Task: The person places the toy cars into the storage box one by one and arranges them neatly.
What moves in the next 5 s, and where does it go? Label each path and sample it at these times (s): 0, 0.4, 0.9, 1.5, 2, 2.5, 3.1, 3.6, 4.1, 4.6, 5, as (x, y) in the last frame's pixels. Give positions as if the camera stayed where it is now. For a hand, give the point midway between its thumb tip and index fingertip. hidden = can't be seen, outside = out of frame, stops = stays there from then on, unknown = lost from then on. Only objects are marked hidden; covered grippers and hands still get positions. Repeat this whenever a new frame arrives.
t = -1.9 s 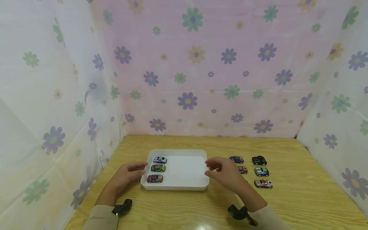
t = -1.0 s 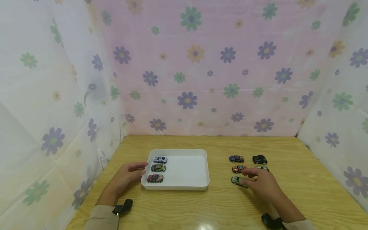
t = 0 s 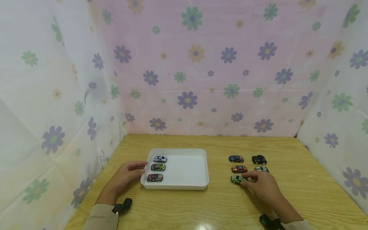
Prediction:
green toy car: (239, 180) (236, 178) (232, 174) (223, 170) (212, 168) (201, 162) (190, 158) (183, 157) (179, 157) stops
right hand: (236, 180) (234, 177) (230, 173) (221, 170) (210, 167) (199, 162) (187, 158) (180, 156) (177, 156) (177, 159) (176, 159)

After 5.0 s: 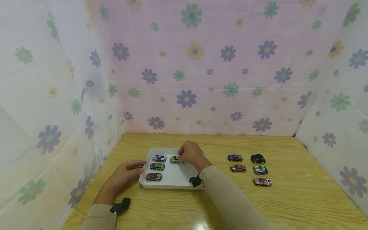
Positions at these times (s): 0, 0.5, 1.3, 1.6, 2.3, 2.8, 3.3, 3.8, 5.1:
right hand: (175, 159) (175, 159) (175, 158) (175, 154) (214, 156) (237, 161) (238, 163) stops

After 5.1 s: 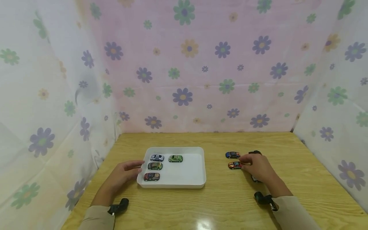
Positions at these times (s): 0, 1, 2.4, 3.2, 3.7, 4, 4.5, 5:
red and orange toy car: (236, 165) (237, 165) (220, 155) (195, 153) (181, 157) (176, 159) (174, 163) (175, 166)
right hand: (236, 163) (236, 163) (220, 155) (194, 153) (180, 158) (174, 159) (172, 163) (173, 165)

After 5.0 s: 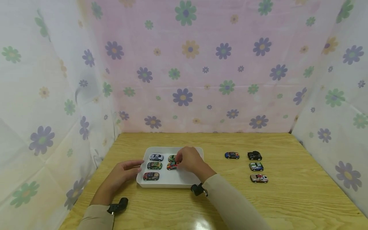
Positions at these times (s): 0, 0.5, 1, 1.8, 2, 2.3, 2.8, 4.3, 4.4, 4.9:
right hand: (173, 165) (173, 166) (173, 166) (181, 158) (188, 156) (201, 151) (225, 148) (230, 153) stops

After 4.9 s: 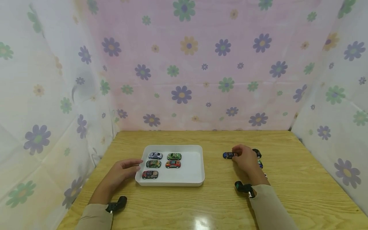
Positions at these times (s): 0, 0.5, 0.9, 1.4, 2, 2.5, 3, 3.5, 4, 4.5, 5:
dark blue toy car: (230, 155) (229, 155) (229, 153) (227, 150) (220, 147) (210, 146) (194, 148) (185, 157) (176, 163) (171, 170) (170, 174)
right hand: (228, 153) (228, 153) (228, 151) (226, 149) (219, 148) (210, 146) (193, 148) (184, 157) (176, 163) (171, 169) (170, 173)

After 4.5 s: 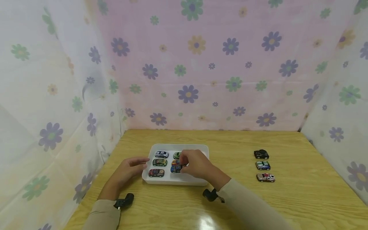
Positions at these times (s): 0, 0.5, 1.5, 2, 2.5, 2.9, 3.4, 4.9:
right hand: (177, 168) (176, 171) (177, 173) (178, 171) (184, 168) (199, 167) (228, 162) (265, 172)

